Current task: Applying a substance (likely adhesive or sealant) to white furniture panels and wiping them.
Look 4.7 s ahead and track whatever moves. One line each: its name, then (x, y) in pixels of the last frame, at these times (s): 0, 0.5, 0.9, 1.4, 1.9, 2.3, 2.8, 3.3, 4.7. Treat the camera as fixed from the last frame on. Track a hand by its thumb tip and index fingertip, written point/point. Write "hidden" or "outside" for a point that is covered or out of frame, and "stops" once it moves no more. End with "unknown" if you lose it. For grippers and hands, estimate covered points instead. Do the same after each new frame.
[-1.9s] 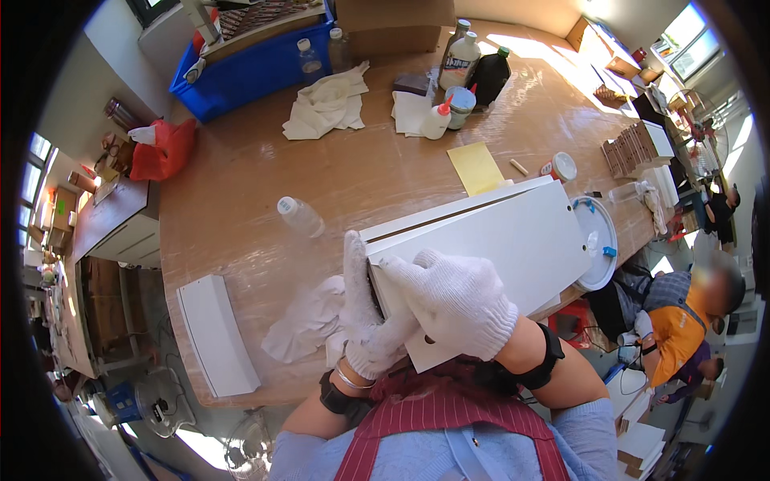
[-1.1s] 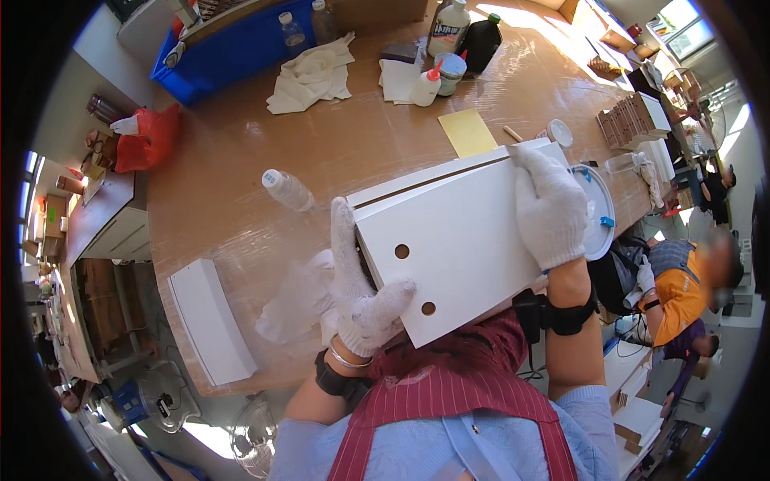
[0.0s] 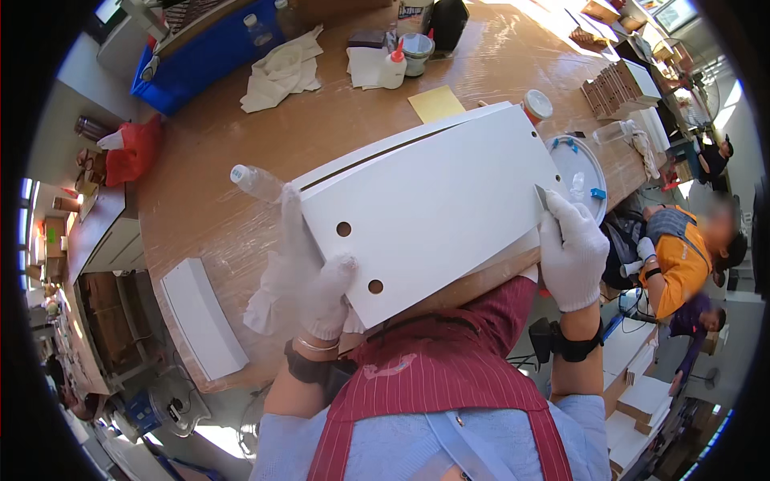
white furniture panel with holes and groove: (431, 214) (432, 216) (444, 203) (460, 197) (480, 182) (467, 183) (494, 167) (493, 167) (470, 173)
thin metal scraper blade: (541, 195) (372, 331) (384, 295) (574, 187) (512, 237) (512, 237) (512, 237) (512, 237) hidden
blue applicator block: hidden (562, 211) (562, 211) (562, 211) (562, 211) (566, 210) (580, 193) (581, 199) (549, 94)
left hand: (344, 263)/(291, 189) (351, 261)/(298, 187) (347, 265)/(302, 188) (335, 265)/(288, 196) (310, 232)/(279, 174) (303, 239)/(266, 182) (327, 245)/(304, 198) (325, 259)/(301, 207) (330, 240)/(282, 192)
right hand: (549, 214)/(551, 192) (419, 343)/(392, 324) (414, 307)/(392, 291) (576, 192)/(576, 185) (540, 219)/(551, 213) (555, 214)/(570, 204) (575, 197)/(587, 191) (576, 203)/(587, 194) (534, 121)/(544, 85)

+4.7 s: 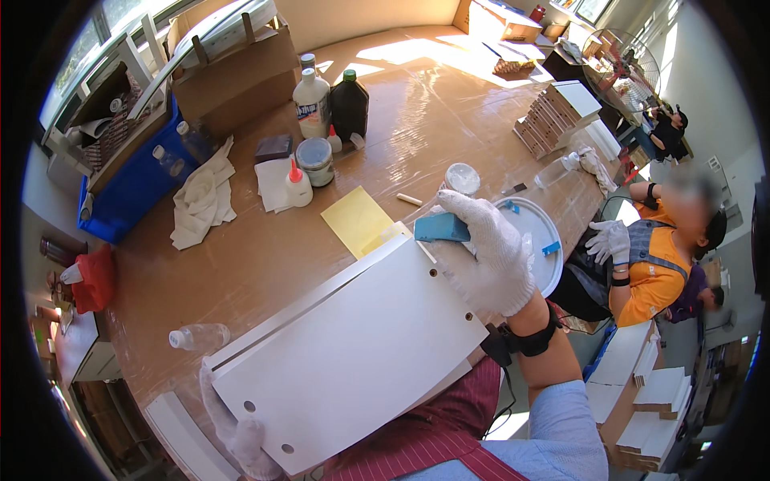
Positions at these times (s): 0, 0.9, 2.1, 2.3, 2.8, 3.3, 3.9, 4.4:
white furniture panel with holes and groove: (355, 355) (320, 388) (321, 390) (321, 387) (330, 385) (331, 382) (338, 389) (363, 364)
blue applicator block: (440, 227) (304, 365) (215, 369) (385, 380) (322, 480) outside (348, 471) (509, 375)
left hand: (250, 424)/(210, 367) (266, 429)/(227, 359) (267, 414)/(223, 356) (223, 409)/(194, 363) (259, 398)/(234, 367) (260, 395)/(236, 365) (264, 412)/(239, 377) (300, 435)/(269, 409)
right hand: (438, 247)/(441, 202) (343, 376)/(280, 308) (255, 372)/(185, 340) (404, 387)/(384, 344) (352, 475)/(311, 478) (349, 480)/outside (365, 463)/(343, 466) (489, 381)/(529, 351)

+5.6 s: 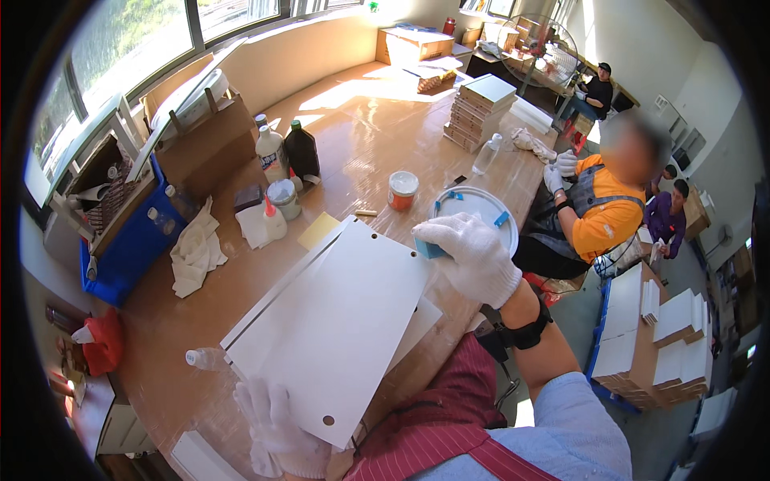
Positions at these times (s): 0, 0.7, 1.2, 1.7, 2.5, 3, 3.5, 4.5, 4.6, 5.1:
blue applicator block: (430, 245) (430, 245) (426, 252) (421, 259) (484, 217) (478, 250) stops
right hand: (438, 253)/(420, 233) (427, 261)/(411, 236) (427, 265)/(411, 242) (433, 259)/(415, 239) (481, 221)/(488, 201) (475, 258)/(480, 242) (437, 308)/(445, 300) (442, 273)/(437, 254) (441, 272)/(433, 251) (436, 274)/(426, 255)

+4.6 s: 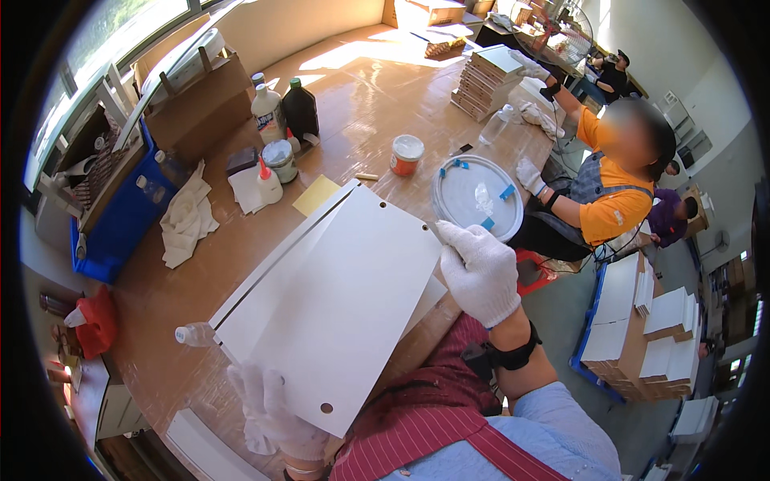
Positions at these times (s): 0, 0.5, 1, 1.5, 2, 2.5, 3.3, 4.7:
white furniture panel with holes and groove: (346, 303) (345, 303) (344, 303) (286, 280) (291, 296) (291, 311) (294, 320) (283, 323)
thin metal scraper blade: (434, 230) (425, 232) (482, 219) (442, 285) (456, 264) (354, 194) (320, 193) (264, 256)
left hand: (321, 389)/(275, 375) (312, 389)/(273, 373) (306, 393)/(271, 382) (198, 364)/(216, 345) (233, 384)/(237, 344) (262, 396)/(242, 343) (271, 403)/(252, 346) (274, 393)/(249, 341)
right hand: (449, 247)/(442, 223) (443, 249)/(434, 227) (490, 230)/(482, 220) (442, 294)/(444, 280) (457, 275)/(457, 263) (382, 212)/(364, 181) (343, 201)/(332, 184) (285, 278)/(265, 260)

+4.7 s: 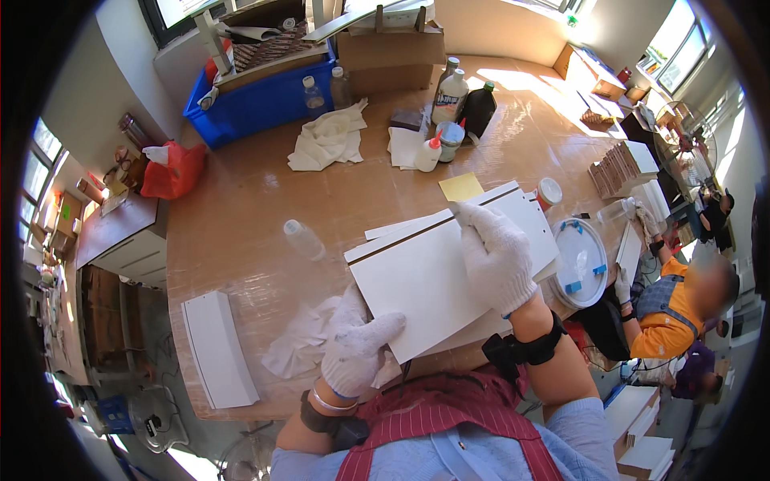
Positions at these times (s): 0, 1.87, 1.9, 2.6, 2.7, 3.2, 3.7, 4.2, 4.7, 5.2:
white furniture panel with holes and groove: (445, 267) (461, 256) (466, 253) (453, 264) (448, 265) (453, 264) (459, 260) (452, 263) (450, 254) (434, 252)
thin metal scraper blade: (454, 208) (369, 244) (377, 236) (511, 188) (461, 197) (549, 198) (569, 233) (388, 354) (549, 258) (510, 286)
left hand: (399, 320)/(391, 267) (401, 314)/(389, 263) (402, 314)/(390, 262) (399, 325)/(396, 264) (393, 323)/(389, 266) (387, 322)/(384, 266) (381, 313)/(376, 265) (347, 292)/(368, 267) (368, 306)/(367, 283) (354, 308)/(351, 292)
right hand: (461, 235)/(452, 211) (388, 254)/(378, 241) (392, 249)/(384, 236) (519, 196)/(517, 193) (478, 208)/(472, 204) (559, 206)/(555, 202) (575, 243)/(577, 231) (427, 367)/(404, 352) (559, 272)/(556, 257) (517, 290)/(519, 283)

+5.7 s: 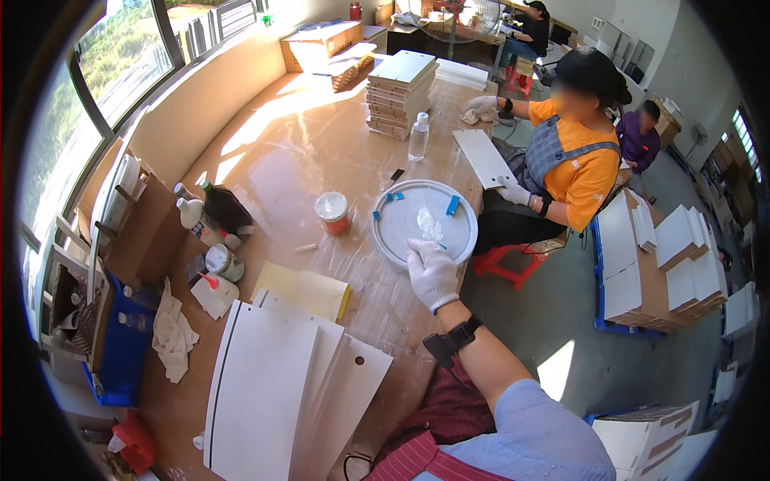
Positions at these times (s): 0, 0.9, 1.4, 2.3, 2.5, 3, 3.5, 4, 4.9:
white furniture panel with holes and groove: (259, 394) (264, 401) (268, 407) (271, 400) (274, 400) (277, 394) (277, 392) (277, 391) (274, 398)
blue applicator block: (440, 248) (445, 237) (435, 227) (445, 231) (426, 238) (381, 307) (365, 307) (365, 304) (254, 270)
left hand: outside/(242, 470) outside outside outside outside/(247, 479) outside/(234, 455) (255, 480)/(234, 452) (254, 480)/(237, 453) outside/(239, 453)
right hand: (409, 256)/(412, 243) (441, 241)/(445, 222) (431, 230)/(430, 212) (440, 235)/(447, 214) (418, 248)/(423, 218) (371, 321)/(372, 278) (358, 326)/(348, 285) (358, 324)/(345, 285) (254, 280)/(225, 251)

